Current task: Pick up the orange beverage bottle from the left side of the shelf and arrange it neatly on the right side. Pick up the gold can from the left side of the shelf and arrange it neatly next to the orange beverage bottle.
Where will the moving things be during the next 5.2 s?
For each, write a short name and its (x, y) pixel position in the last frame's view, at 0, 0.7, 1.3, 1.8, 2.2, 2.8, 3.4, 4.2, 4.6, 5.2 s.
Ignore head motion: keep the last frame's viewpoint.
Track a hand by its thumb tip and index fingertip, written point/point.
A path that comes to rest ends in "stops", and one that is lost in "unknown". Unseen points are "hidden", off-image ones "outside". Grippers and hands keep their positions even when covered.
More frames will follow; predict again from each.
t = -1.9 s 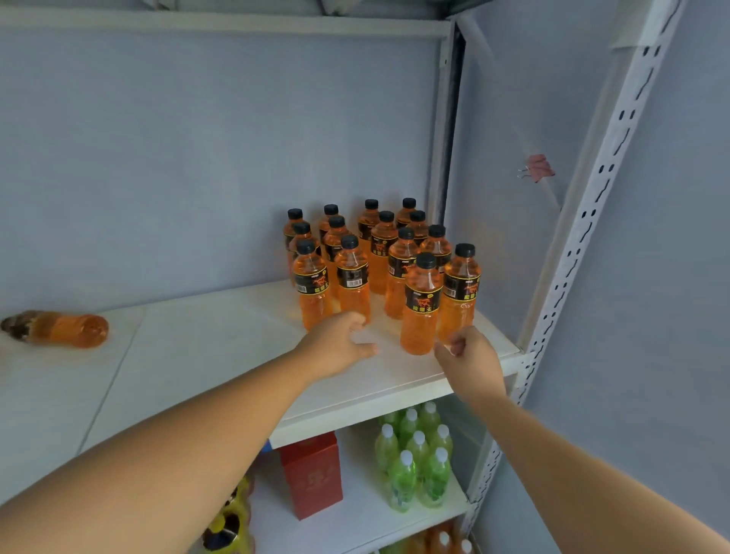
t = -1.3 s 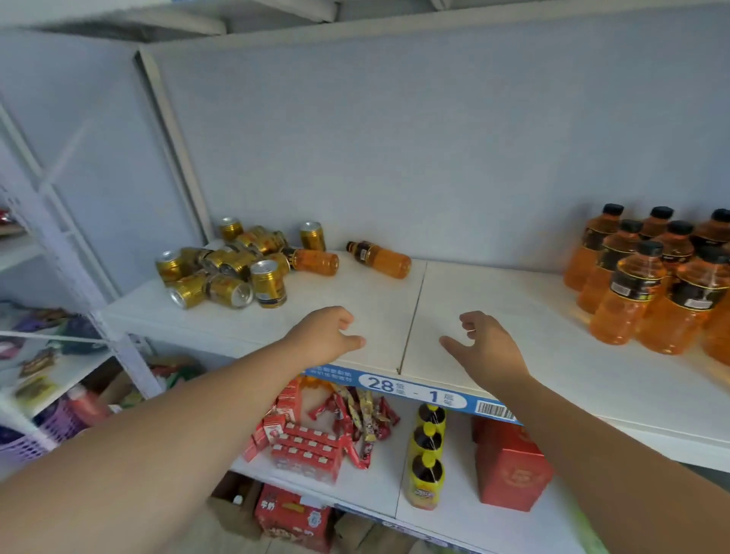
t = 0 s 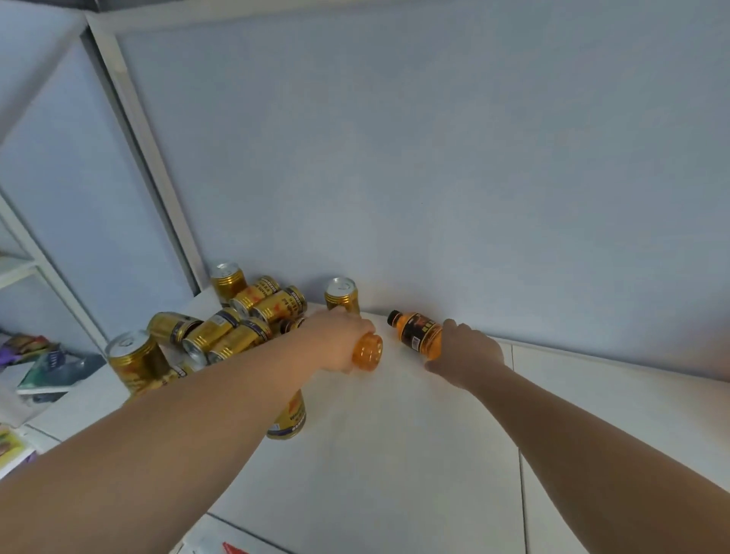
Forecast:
orange beverage bottle: (423, 336) (500, 324) (633, 404) outside outside outside outside outside stops
orange beverage bottle: (351, 347) (402, 310) (553, 444) outside outside outside outside outside stops
left hand: (349, 366)/(367, 338) (406, 287)/(385, 255) (549, 427)/(535, 427) outside outside outside outside outside outside outside
right hand: (425, 362)/(446, 335) (479, 335)/(500, 322) (593, 408)/(612, 384) outside outside outside outside outside outside outside

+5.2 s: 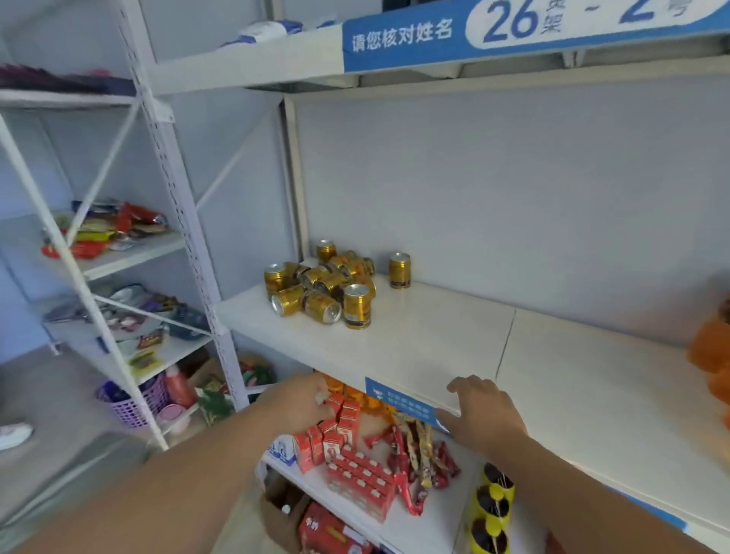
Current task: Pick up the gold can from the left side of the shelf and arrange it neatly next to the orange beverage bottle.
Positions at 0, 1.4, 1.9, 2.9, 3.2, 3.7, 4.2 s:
gold can: (357, 306) (361, 295) (446, 289) (628, 331) stops
gold can: (323, 307) (330, 307) (403, 287) (561, 322) (569, 319) stops
left hand: (333, 408)/(325, 399) (317, 310)/(332, 287) (395, 303)/(395, 283) (577, 341)/(557, 323) (586, 336)/(564, 322) stops
right hand: (435, 405)/(447, 384) (348, 292)/(369, 287) (432, 281)/(457, 280) (605, 326)/(632, 320) (605, 330)/(636, 320) (604, 332)/(634, 323) (602, 336)/(633, 327)

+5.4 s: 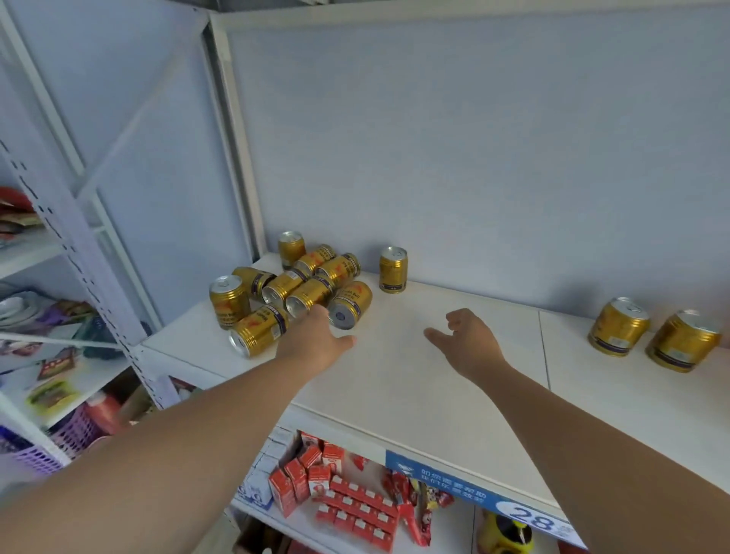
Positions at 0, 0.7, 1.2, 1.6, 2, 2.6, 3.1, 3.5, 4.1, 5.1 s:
gold can: (394, 270) (393, 268) (415, 260) (529, 301) (570, 317) (558, 313) stops
gold can: (350, 304) (359, 299) (375, 271) (476, 288) (511, 305) stops
gold can: (308, 296) (308, 296) (308, 296) (308, 296) (308, 296) (308, 296) (308, 296) (308, 296) (308, 296) (338, 288)
gold can: (284, 287) (284, 287) (284, 287) (284, 287) (284, 287) (284, 287) (284, 287) (284, 287) (284, 287) (300, 280)
left hand: (355, 336)/(322, 311) (368, 287)/(354, 313) (387, 284)/(384, 277) (490, 311)/(480, 296) (524, 329)/(507, 305) (526, 329)/(503, 303) (518, 328)/(496, 302) (469, 317)/(464, 300) (291, 281)/(285, 276) (299, 287)/(285, 271)
right hand: (427, 327)/(449, 316) (384, 275)/(408, 258) (403, 254)/(420, 248) (513, 289)/(539, 286) (549, 310)/(580, 307) (536, 314)/(564, 312) (534, 324)/(567, 314) (547, 316)/(562, 317) (348, 301)/(350, 275) (331, 306)/(343, 277)

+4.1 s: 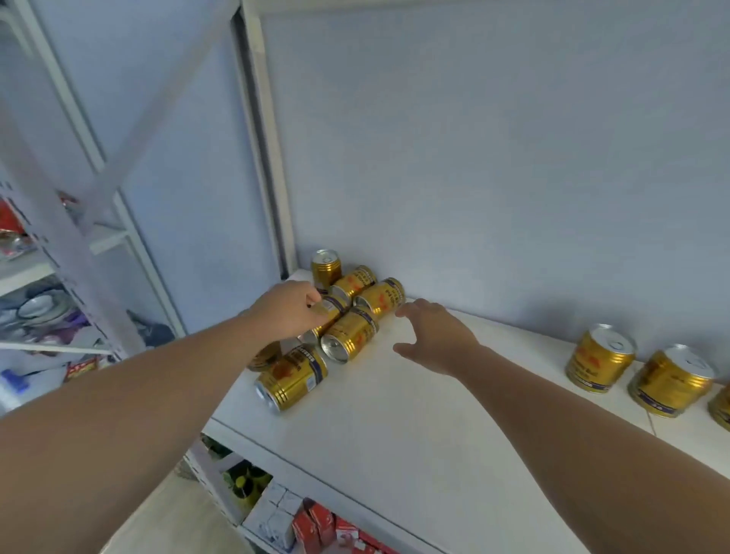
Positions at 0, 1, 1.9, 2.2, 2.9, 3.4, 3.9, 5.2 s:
gold can: (349, 334) (381, 325) outside outside outside outside stops
gold can: (323, 316) (336, 312) (636, 403) outside outside outside outside outside
gold can: (291, 378) (291, 378) hidden hidden hidden hidden hidden (274, 385)
left hand: (327, 317)/(319, 308) (336, 325)/(320, 303) (689, 411)/(655, 348) outside outside outside outside/(721, 425) (232, 381)/(217, 357)
right hand: (395, 344)/(396, 311) (374, 348)/(388, 312) (723, 449)/outside outside outside outside outside (282, 416)/(290, 352)

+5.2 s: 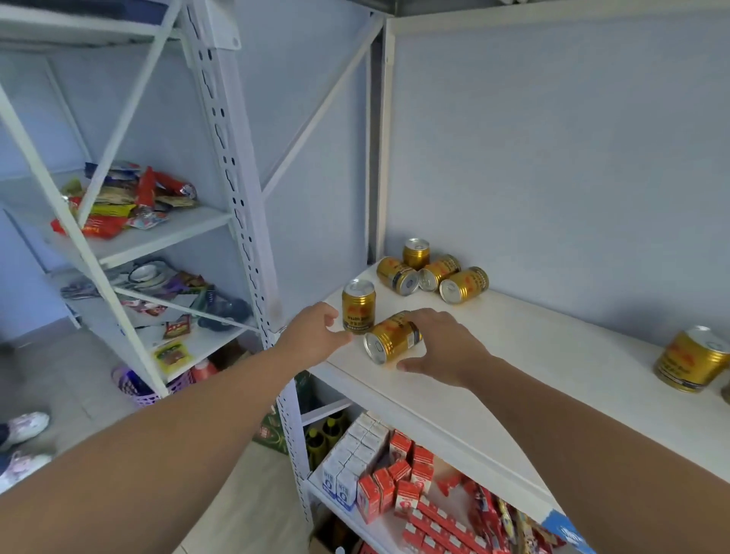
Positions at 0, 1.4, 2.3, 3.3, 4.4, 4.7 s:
gold can: (394, 337) outside outside outside stops
gold can: (358, 306) (676, 380) outside outside stops
gold can: (463, 284) (463, 284) (463, 284) (463, 284) (463, 287) (489, 288)
gold can: (398, 275) (398, 275) (398, 275) (398, 275) (402, 278) (428, 287)
left hand: (353, 332)/(337, 313) (691, 409)/(658, 359) (722, 425)/(673, 374) (477, 320)/(463, 301) (396, 294)/(400, 266) (430, 300)/(428, 270)
right hand: (395, 364)/(401, 315) outside outside (588, 322)/(601, 292) (467, 301)/(466, 275) (476, 300)/(495, 285)

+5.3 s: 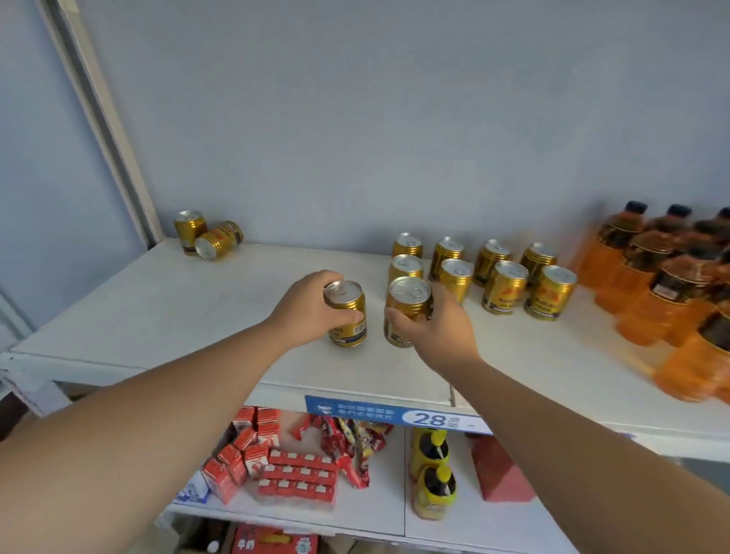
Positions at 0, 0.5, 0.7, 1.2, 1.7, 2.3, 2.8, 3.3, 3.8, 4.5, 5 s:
gold can: (408, 310) (565, 335) (571, 335) (571, 334) (570, 332) (567, 340) stops
gold can: (346, 313) (497, 329) (513, 327) (518, 322) (523, 325) stops
gold can: (219, 240) (219, 240) (219, 240) (219, 240) (219, 240) (219, 240) (219, 240) (219, 240) (223, 248) (300, 258) (428, 319)
gold can: (190, 230) (190, 230) (190, 230) (190, 230) (190, 230) (190, 230) (190, 230) (190, 230) (192, 233) (239, 260) (372, 316)
left hand: (360, 317)/(345, 280) (520, 336)/(500, 302) (537, 332)/(513, 293) (541, 348)/(513, 316) (545, 351)/(512, 317) (435, 312)/(431, 295) (236, 266)/(231, 251) (190, 233)/(170, 222) (205, 231)/(191, 223) (254, 253)/(243, 240) (395, 311)/(376, 287)
right hand: (388, 309)/(411, 292) (548, 326)/(574, 317) (556, 326)/(582, 318) (555, 339)/(585, 322) (556, 337)/(580, 320) (525, 269)/(547, 247) (322, 251)/(336, 225) (226, 254)/(219, 229) (226, 256)/(219, 233) (279, 257)/(306, 246) (406, 319)/(438, 300)

